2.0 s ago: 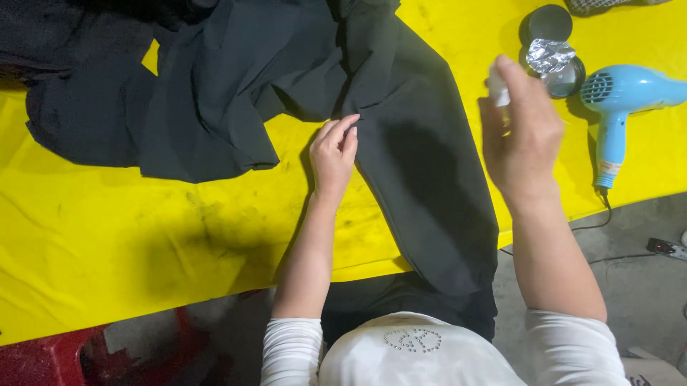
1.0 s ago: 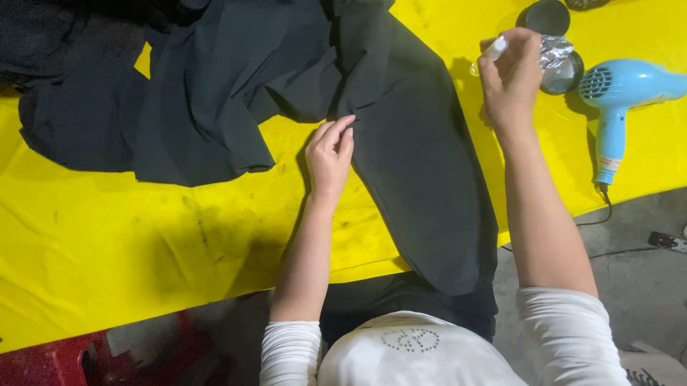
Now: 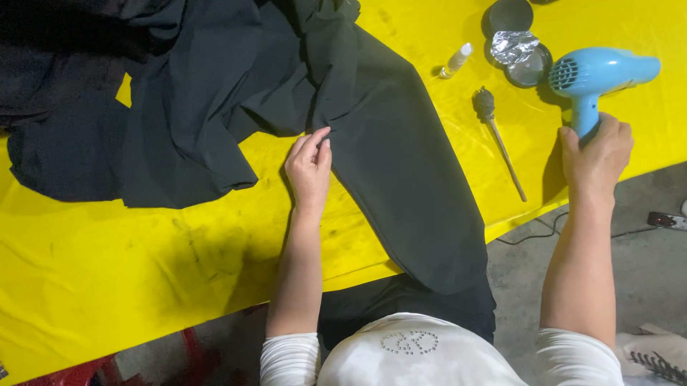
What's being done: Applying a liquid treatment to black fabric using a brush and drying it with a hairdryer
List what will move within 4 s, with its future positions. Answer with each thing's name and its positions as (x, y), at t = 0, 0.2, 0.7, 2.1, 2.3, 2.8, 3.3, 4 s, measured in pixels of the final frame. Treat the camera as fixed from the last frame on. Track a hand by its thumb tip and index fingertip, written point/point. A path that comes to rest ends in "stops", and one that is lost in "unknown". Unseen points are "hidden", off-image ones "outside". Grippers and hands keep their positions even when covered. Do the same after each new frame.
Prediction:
light blue hairdryer: (593, 80) (599, 76) (437, 140) (611, 81) (605, 79) (583, 80) stops
wooden-handled brush with dark head: (498, 137) (498, 137) (498, 137) (498, 137) (498, 137) (503, 137) (572, 26) (563, 24)
right hand: (564, 129)/(601, 118) (580, 127)/(602, 124) (467, 191)/(459, 171) (585, 121)/(616, 115) (573, 119)/(623, 104) (521, 151)/(525, 156) (611, 65)/(612, 54) (608, 32)/(602, 29)

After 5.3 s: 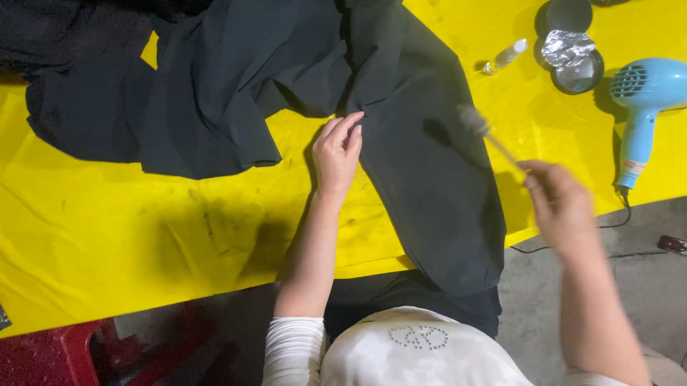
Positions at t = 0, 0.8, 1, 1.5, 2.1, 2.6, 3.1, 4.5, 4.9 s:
small clear spray bottle with white top: (506, 57) (506, 57) (506, 57) (506, 57) (506, 57) (506, 57) (506, 57) (506, 57) (492, 69)
wooden-handled brush with dark head: (498, 146) (456, 159) (425, 165) (418, 173) (461, 134) (469, 159) (481, 155) hidden hidden
right hand: (526, 182)/(520, 167) (480, 199)/(466, 179) (456, 201)/(438, 179) (450, 208)/(431, 189) (484, 175)/(471, 154) (491, 196)/(479, 179) (502, 195)/(489, 176) (503, 72)/(545, 41) (494, 83)/(497, 64)

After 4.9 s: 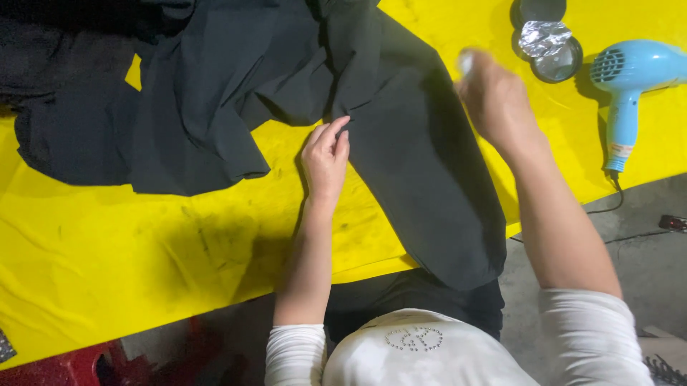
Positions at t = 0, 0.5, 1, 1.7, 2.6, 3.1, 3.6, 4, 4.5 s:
small clear spray bottle with white top: (466, 66) (450, 91) (433, 116) (427, 126) (491, 53) (485, 55) stops
light blue hairdryer: (632, 75) (632, 75) (632, 75) (632, 75) (632, 75) (632, 75) (643, 82) (480, 160) (437, 161)
right hand: (468, 79)/(470, 61) (422, 153)/(400, 138) (439, 127)/(422, 107) (431, 140)/(416, 115) (479, 55)/(495, 36) (604, 91)/(663, 65) (619, 136)/(641, 129) (503, 215)/(491, 194) (471, 210)/(457, 191)

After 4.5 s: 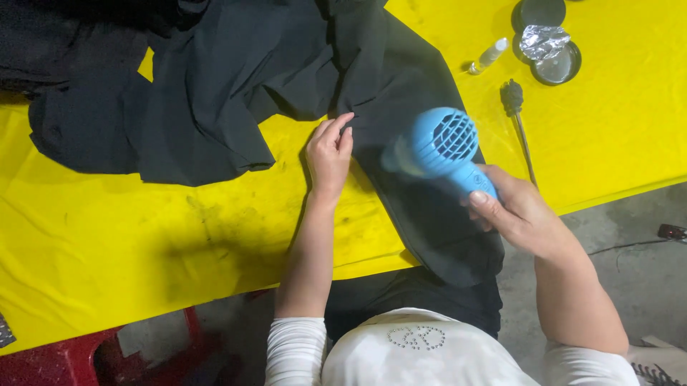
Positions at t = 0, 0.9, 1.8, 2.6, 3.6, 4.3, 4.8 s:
light blue hairdryer: (440, 150) (652, 82) (622, 84) stops
wooden-handled brush with dark head: (522, 132) (522, 132) (529, 126) (590, 28) (398, 164) (455, 124) (448, 110)
right hand: (471, 201)/(458, 185) (617, 136)/(651, 125) (534, 153)/(539, 159) (614, 59)/(614, 54) (440, 203)/(421, 187) (487, 180)/(477, 155) (475, 172)/(468, 145)

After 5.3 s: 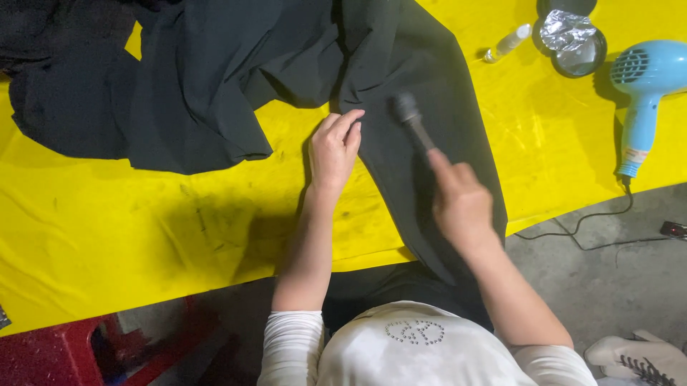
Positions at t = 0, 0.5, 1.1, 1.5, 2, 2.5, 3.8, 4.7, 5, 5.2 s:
small clear spray bottle with white top: (508, 43) (508, 43) (508, 43) (508, 43) (508, 43) (508, 43) (456, 126) (475, 100) (448, 110) (447, 119)
wooden-handled brush with dark head: (422, 135) (404, 172) (448, 152) (416, 163) (469, 140) (547, 110) stops
right hand: (446, 189)/(432, 157) (432, 222)/(416, 194) (470, 196)/(461, 170) (449, 207)/(433, 182) (489, 184)/(479, 160) (566, 127)/(550, 146) (459, 132)/(462, 89) (458, 112)/(461, 78) (427, 119)/(430, 92) (442, 102)/(450, 97)

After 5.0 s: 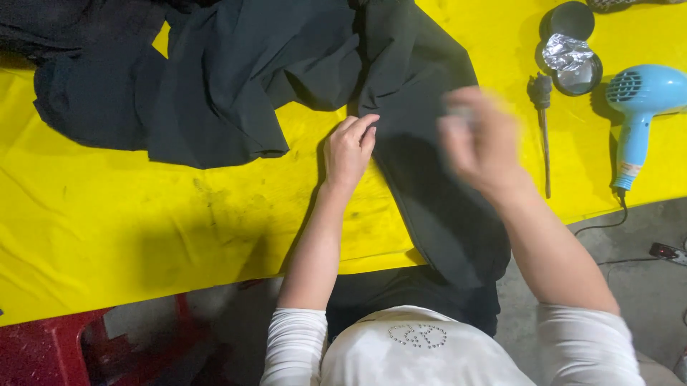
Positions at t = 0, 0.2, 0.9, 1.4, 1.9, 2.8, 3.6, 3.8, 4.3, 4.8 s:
small clear spray bottle with white top: (459, 116) (458, 124) (455, 156) (470, 111) (520, 48) (513, 55) stops
light blue hairdryer: (645, 100) (645, 100) (645, 100) (645, 100) (645, 100) (645, 100) (645, 100) (645, 100) (651, 98) (562, 157)
left hand: (375, 129)/(378, 117) (374, 129)/(377, 117) (374, 130)/(378, 118) (374, 131)/(377, 117) (375, 126)/(376, 114) (354, 114)/(357, 103) (368, 104)/(370, 92) (374, 118)/(372, 98) (370, 130)/(367, 112) (371, 129)/(365, 114)
right hand: (442, 122)/(446, 96) (454, 109)/(462, 105) (473, 154)/(440, 132) (469, 123)/(464, 99) (516, 46)/(532, 23) (450, 204)/(462, 180) (479, 179)/(483, 169) (527, 175)/(534, 169) (618, 132)/(647, 135) (542, 202)/(544, 186)

